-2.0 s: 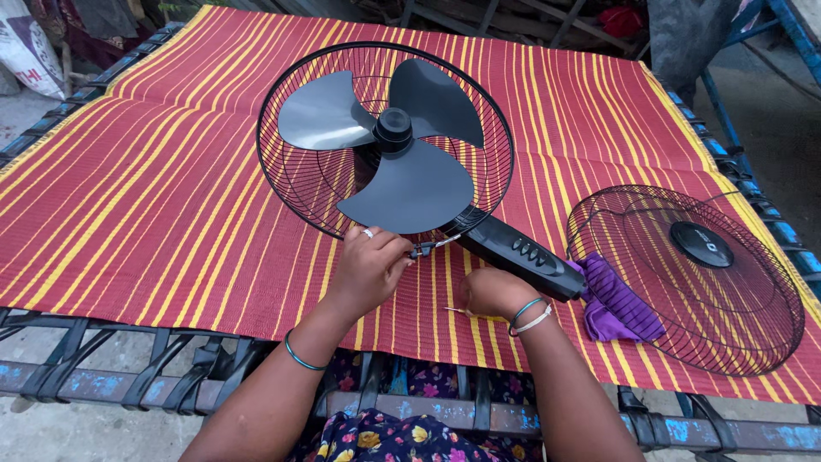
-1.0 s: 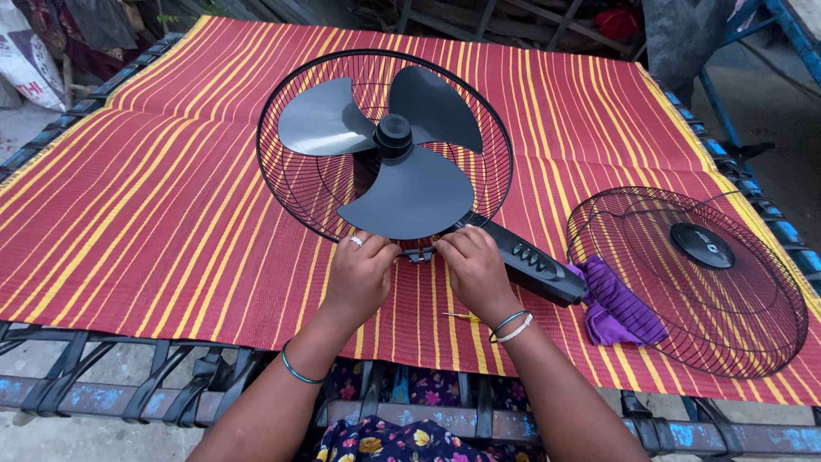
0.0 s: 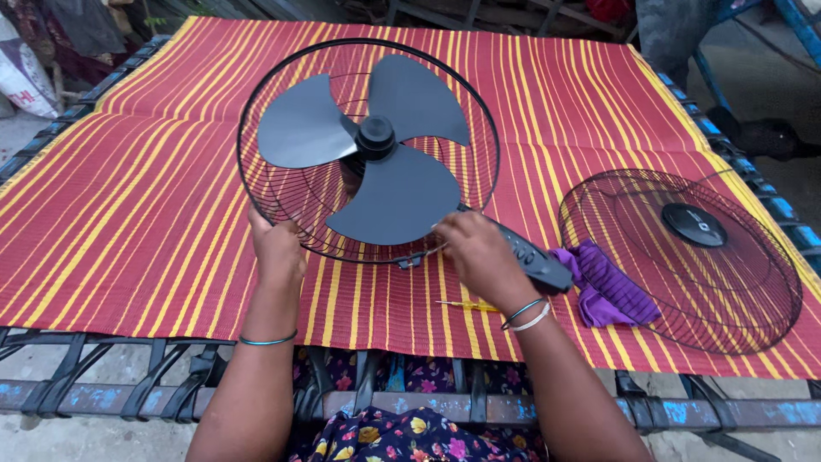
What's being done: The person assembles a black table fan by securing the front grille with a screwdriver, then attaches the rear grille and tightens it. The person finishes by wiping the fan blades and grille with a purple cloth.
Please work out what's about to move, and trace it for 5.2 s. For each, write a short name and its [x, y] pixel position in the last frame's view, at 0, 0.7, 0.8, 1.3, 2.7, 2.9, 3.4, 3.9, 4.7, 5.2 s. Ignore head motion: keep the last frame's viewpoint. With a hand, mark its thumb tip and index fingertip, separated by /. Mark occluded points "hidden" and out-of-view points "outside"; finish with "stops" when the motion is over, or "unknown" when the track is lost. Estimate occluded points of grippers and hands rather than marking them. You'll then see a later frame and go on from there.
black three-blade fan: [375, 136] [368, 143] [364, 147] [360, 168] [374, 177] stops
small yellow screwdriver: [471, 305] [451, 296] [454, 294] [479, 292] [479, 292] [479, 292] [479, 292] [479, 292] [487, 259] [485, 256]
left hand: [293, 218]/[261, 187] [333, 230]/[311, 221] [343, 238]/[319, 244] [374, 313]/[340, 298] [252, 227]/[252, 209] [250, 232]/[253, 213] [247, 218]/[242, 209] [247, 221]/[236, 211] [252, 220]/[242, 211] [259, 212]/[246, 206]
right hand: [445, 248]/[437, 228] [464, 311]/[464, 295] [462, 307]/[457, 293] [461, 300]/[476, 293] [488, 217]/[493, 201] [489, 216]/[495, 199] [483, 219]/[493, 203] [485, 222]/[493, 210] [496, 266]/[495, 263] [492, 181]/[494, 175]

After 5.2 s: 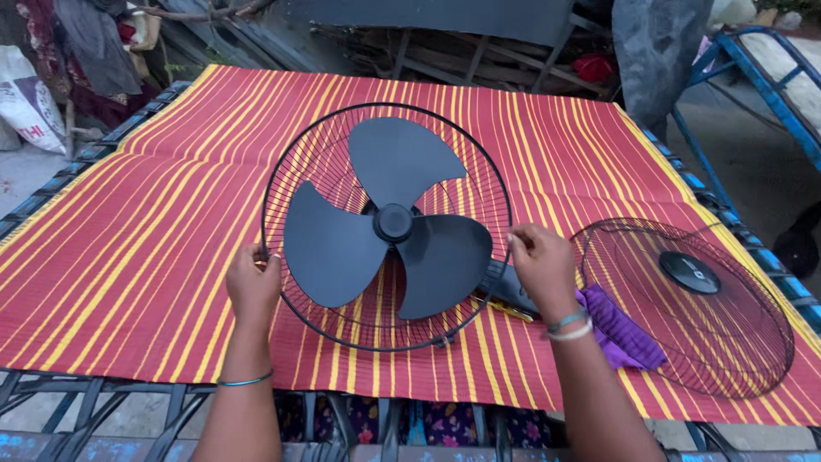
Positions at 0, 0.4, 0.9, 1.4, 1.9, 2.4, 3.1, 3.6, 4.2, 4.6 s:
small yellow screwdriver: [504, 308] [504, 308] [504, 308] [504, 308] [504, 308] [504, 308] [504, 308] [506, 312] [508, 316] [512, 332]
left hand: [277, 255]/[264, 249] [276, 252]/[277, 239] [276, 256]/[272, 240] [274, 257]/[274, 241] [275, 252]/[274, 240] [277, 253]/[275, 241] [264, 257]/[244, 231] [426, 346]/[437, 325] [423, 352]/[432, 337] [425, 351]/[431, 335]
right hand: [509, 235]/[510, 229] [420, 120]/[423, 107] [400, 105]/[399, 104] [409, 114]/[406, 108] [496, 183]/[507, 184] [501, 211]/[510, 212] [494, 272]/[504, 265] [501, 319]/[499, 316] [491, 324]/[494, 316] [499, 330]/[499, 322]

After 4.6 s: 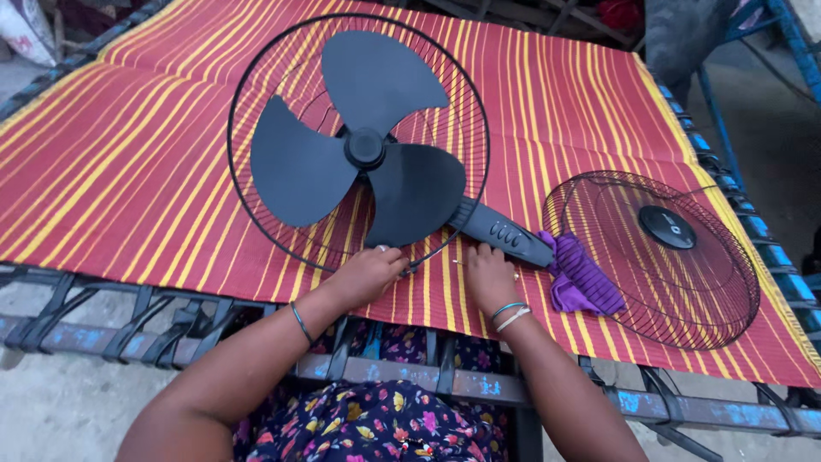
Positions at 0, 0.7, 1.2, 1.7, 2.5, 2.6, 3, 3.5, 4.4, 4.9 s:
black three-blade fan: [364, 148] [375, 109] [383, 108] [380, 105] [383, 104] [385, 104] [384, 105] [384, 108] [380, 108] [382, 132]
small yellow screwdriver: [484, 267] [451, 269] [437, 233] [436, 236] [436, 236] [437, 236] [436, 233] [435, 240] [438, 240] [481, 273]
left hand: [397, 276]/[404, 262] [380, 245]/[395, 223] [383, 242]/[395, 229] [384, 237]/[393, 230] [387, 240]/[392, 236] [385, 240]/[390, 236] [387, 239]/[390, 238] [388, 239]/[390, 240] [387, 242]/[392, 240] [402, 267]/[404, 263]
right hand: [473, 267]/[474, 260] [450, 278]/[448, 261] [442, 238]/[443, 228] [438, 242]/[445, 232] [436, 242]/[442, 229] [437, 242]/[442, 230] [438, 242]/[442, 227] [437, 243]/[445, 231] [439, 232]/[449, 238] [482, 270]/[489, 269]

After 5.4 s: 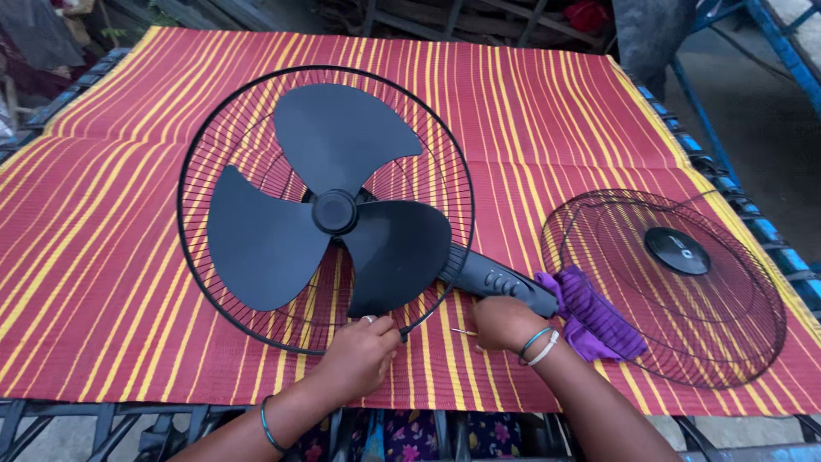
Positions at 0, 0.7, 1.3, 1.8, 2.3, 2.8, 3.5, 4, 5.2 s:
round black wire grille with logo cap: [670, 271] [670, 271] [659, 275] [654, 264] [719, 201] [526, 181] [330, 215] [341, 213] [337, 210]
small yellow screwdriver: [476, 334] [496, 320] stops
left hand: [391, 356]/[392, 347] [398, 353]/[391, 345] [398, 360]/[386, 350] [398, 361]/[384, 350] [401, 365]/[392, 353] [261, 297]/[231, 231] [175, 244]/[166, 232] [199, 238]/[201, 244] [202, 241]/[198, 242]
right hand: [483, 346]/[488, 332] [508, 306]/[512, 278] [723, 307]/[770, 345] [773, 301]/[774, 304] outside/[812, 334] [732, 300]/[721, 307] [476, 250]/[466, 277] [476, 250]/[471, 270] [455, 250]/[465, 261]

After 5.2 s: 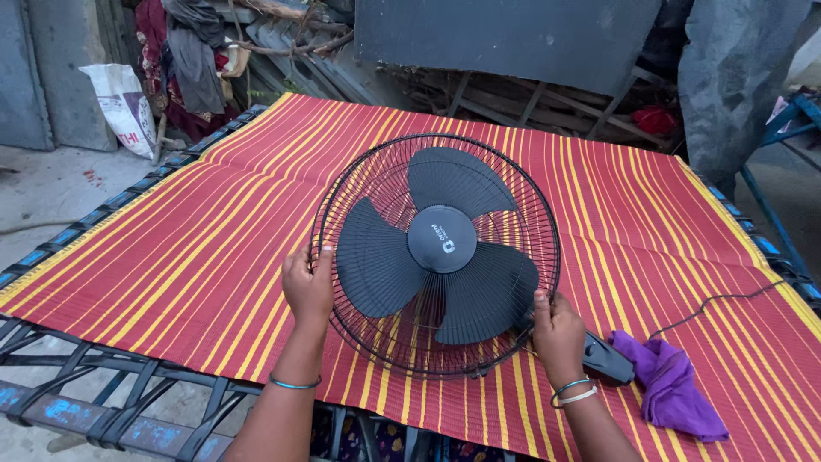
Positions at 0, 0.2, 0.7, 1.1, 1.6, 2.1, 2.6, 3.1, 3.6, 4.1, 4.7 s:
round black wire grille with logo cap: [441, 240] [437, 241] [444, 241] [446, 242] [444, 242] [443, 238] [440, 238] [438, 243] [435, 251] [437, 260] [426, 266]
left hand: [327, 248]/[319, 249] [326, 246]/[307, 241] [328, 248]/[310, 246] [330, 243]/[314, 240] [342, 247]/[311, 235] [347, 250]/[315, 235] [345, 250]/[317, 234] [342, 250]/[324, 237] [341, 248]/[330, 238] [511, 159]/[491, 150] [491, 174]/[484, 167]
right hand: [538, 292]/[542, 305] [529, 293]/[550, 289] [543, 293]/[563, 290] [538, 295]/[553, 295] [526, 304]/[558, 286] [516, 311]/[565, 279] [537, 303]/[562, 277] [537, 302]/[557, 278] [515, 313]/[554, 288] [518, 318]/[562, 289] [523, 319]/[566, 292]

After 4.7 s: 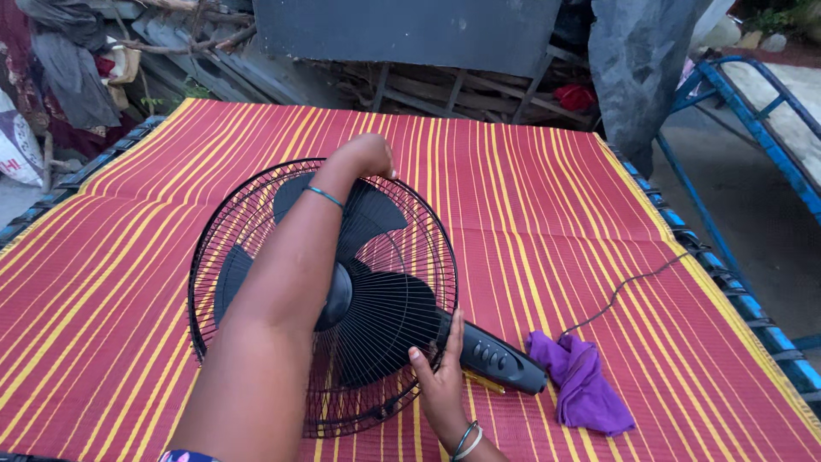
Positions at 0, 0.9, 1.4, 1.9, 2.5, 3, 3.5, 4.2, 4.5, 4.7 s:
round black wire grille with logo cap: [321, 295] [325, 297] [322, 305] [321, 303] [337, 299] [334, 294] [334, 287] stops
left hand: [393, 178]/[387, 170] [383, 184]/[374, 175] [367, 189]/[359, 176] [159, 261]/[157, 256] [185, 287]/[193, 260] [184, 280]/[188, 255] [191, 274]/[195, 251] [214, 276]/[192, 253] [202, 281]/[189, 266] [208, 309]/[201, 298]
right hand: [414, 348]/[461, 311] [426, 343]/[466, 315] [419, 333]/[459, 307] [421, 330]/[462, 306] [438, 322]/[471, 298] [438, 316]/[473, 289] [419, 319]/[462, 283] [418, 323]/[463, 289] stops

